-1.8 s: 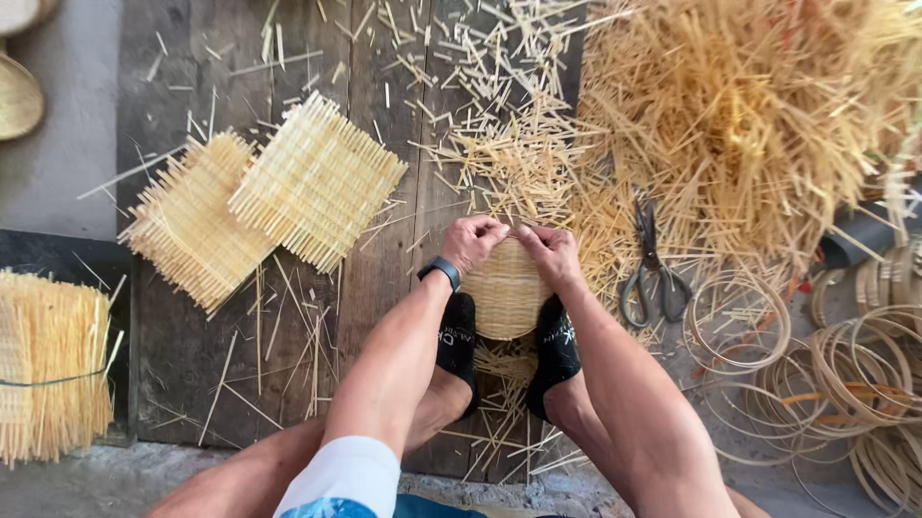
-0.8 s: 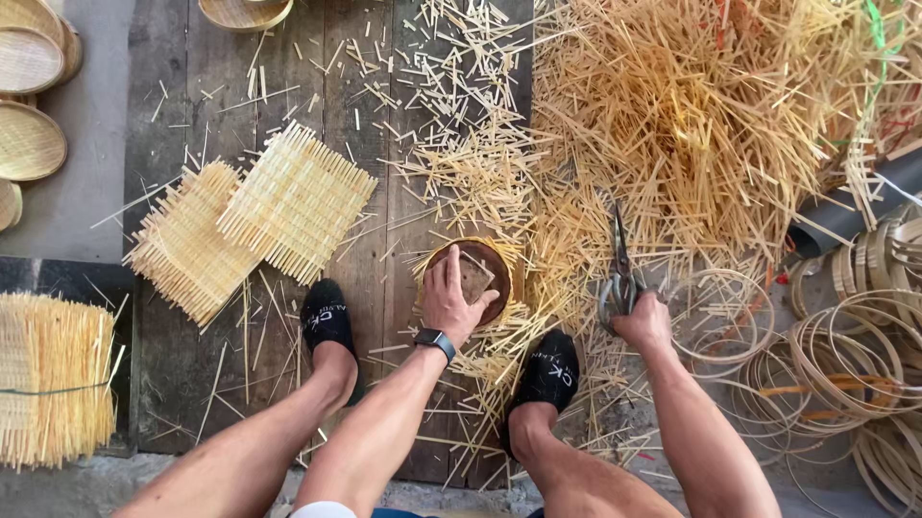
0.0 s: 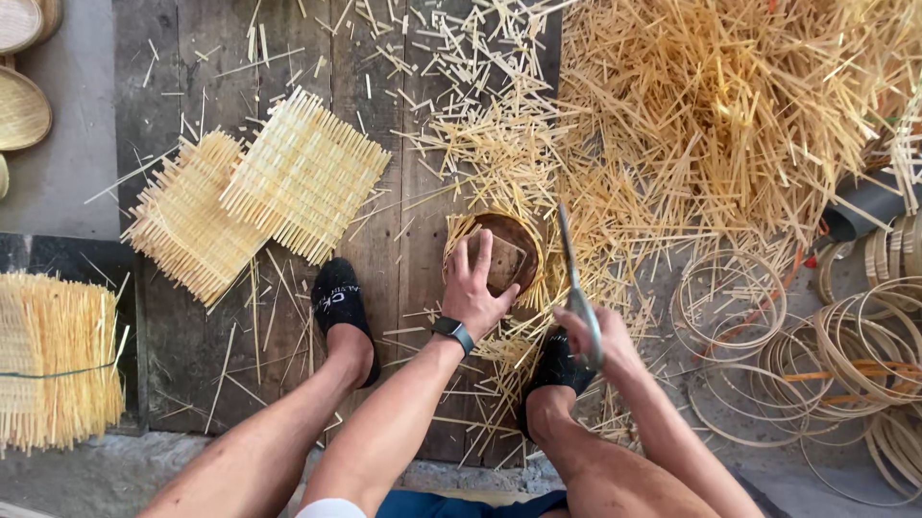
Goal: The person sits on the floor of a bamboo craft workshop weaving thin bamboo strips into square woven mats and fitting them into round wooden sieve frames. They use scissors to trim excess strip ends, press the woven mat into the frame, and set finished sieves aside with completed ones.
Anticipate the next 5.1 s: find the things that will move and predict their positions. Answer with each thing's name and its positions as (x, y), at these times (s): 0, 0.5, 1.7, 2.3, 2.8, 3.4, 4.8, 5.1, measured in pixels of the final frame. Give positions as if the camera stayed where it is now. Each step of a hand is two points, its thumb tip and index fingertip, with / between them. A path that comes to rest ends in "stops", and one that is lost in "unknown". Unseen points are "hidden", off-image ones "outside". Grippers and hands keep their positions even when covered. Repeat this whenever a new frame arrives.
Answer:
round woven bamboo tray: (494, 256) (502, 260) (495, 271) stops
round wooden mold with block handle: (497, 256) (505, 260) (498, 274) stops
large metal scissors: (575, 288) (580, 278) (576, 270) (570, 265) (573, 280) (570, 264) (576, 263) (566, 261)
left hand: (517, 290)/(485, 228) (518, 294)/(498, 230) (501, 301)/(500, 233) (511, 300)/(500, 242) (510, 299)/(501, 243) (507, 302)/(498, 242) (505, 308)/(490, 237) (503, 313)/(497, 233)
right hand: (554, 315)/(566, 332) (591, 296)/(614, 287) (599, 284)/(610, 273) (578, 289)/(606, 269) (589, 298)/(606, 285) (583, 274)/(605, 258) (598, 285)/(614, 258) (592, 276)/(607, 265)

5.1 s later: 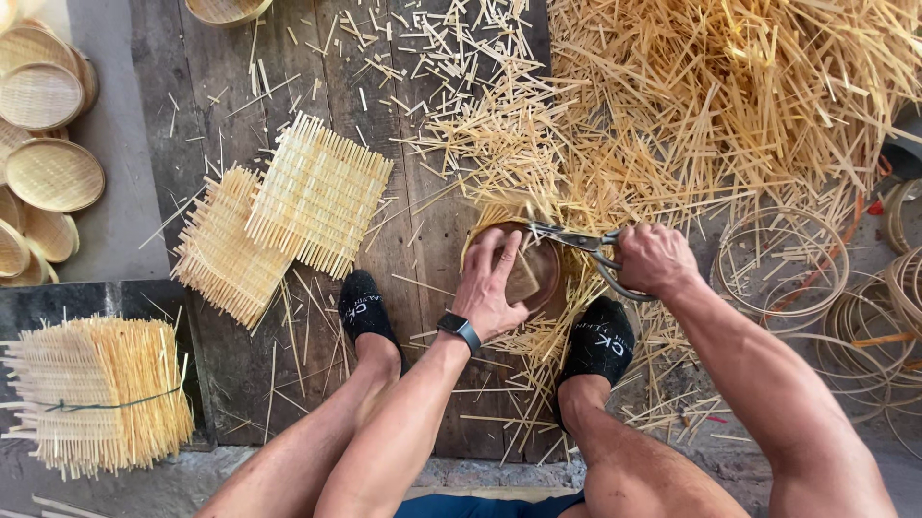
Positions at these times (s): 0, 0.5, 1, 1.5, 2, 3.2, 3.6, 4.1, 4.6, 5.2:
round woven bamboo tray: (513, 266) (509, 262) (513, 265) (515, 266) (513, 269) (532, 268) (532, 272) (532, 264) (512, 260) (517, 254)
round wooden mold with block handle: (516, 268) (509, 262) (515, 265) (515, 268) (514, 270) (531, 269) (532, 272) (530, 261) (537, 272) (547, 270)
large metal scissors: (591, 243) (597, 239) (608, 233) (609, 237) (669, 266) (636, 202) stops
left hand: (526, 305)/(507, 226) (524, 287)/(481, 230) (513, 297)/(508, 235) (515, 293)/(506, 232) (500, 248)/(467, 225) (501, 210)/(497, 208) (497, 264)/(488, 253) (514, 296)/(519, 288) (500, 286)/(491, 257) (480, 242)/(494, 229)
right hand: (621, 255)/(636, 241) (628, 247)/(640, 237) (628, 250)/(651, 242) (630, 251)/(648, 259) (667, 289)/(683, 284) (571, 261)/(583, 251) (574, 274)/(572, 277) (563, 289)/(557, 295) (576, 266)/(586, 237) (543, 292)/(561, 267)

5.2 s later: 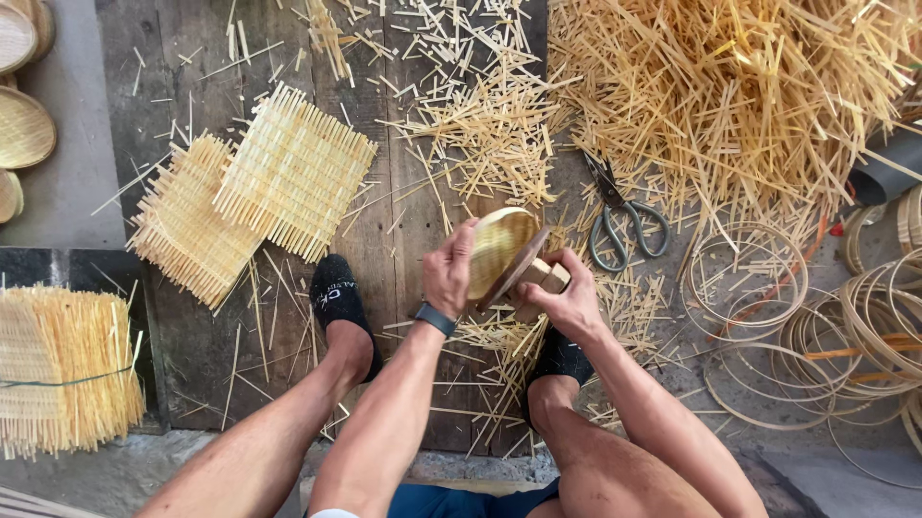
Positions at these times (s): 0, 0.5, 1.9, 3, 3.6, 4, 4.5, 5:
round woven bamboo tray: (498, 250) (475, 247) hidden hidden hidden hidden hidden hidden
round wooden mold with block handle: (527, 269) (542, 281) (504, 251) hidden hidden hidden hidden hidden
square woven bamboo mat: (295, 171) (295, 171) (293, 169) (487, 245) stops
thin bamboo hoop: (745, 281) (745, 281) (745, 281) (745, 281) (745, 281) (745, 281) (738, 281) (769, 313)
left hand: (462, 236)/(476, 223) (431, 233)/(431, 246) (367, 211)/(308, 171) (429, 256)/(437, 252) (442, 255)/(439, 242) (481, 295)/(505, 249) (479, 302)/(496, 251) (497, 283)/(505, 223)
right hand: (522, 291)/(540, 267) (546, 298)/(561, 275) (541, 271)/(535, 279) (593, 233)/(561, 238) (539, 256)/(549, 247) (541, 259)/(550, 250) (697, 290)/(701, 285) (724, 314)/(734, 317)

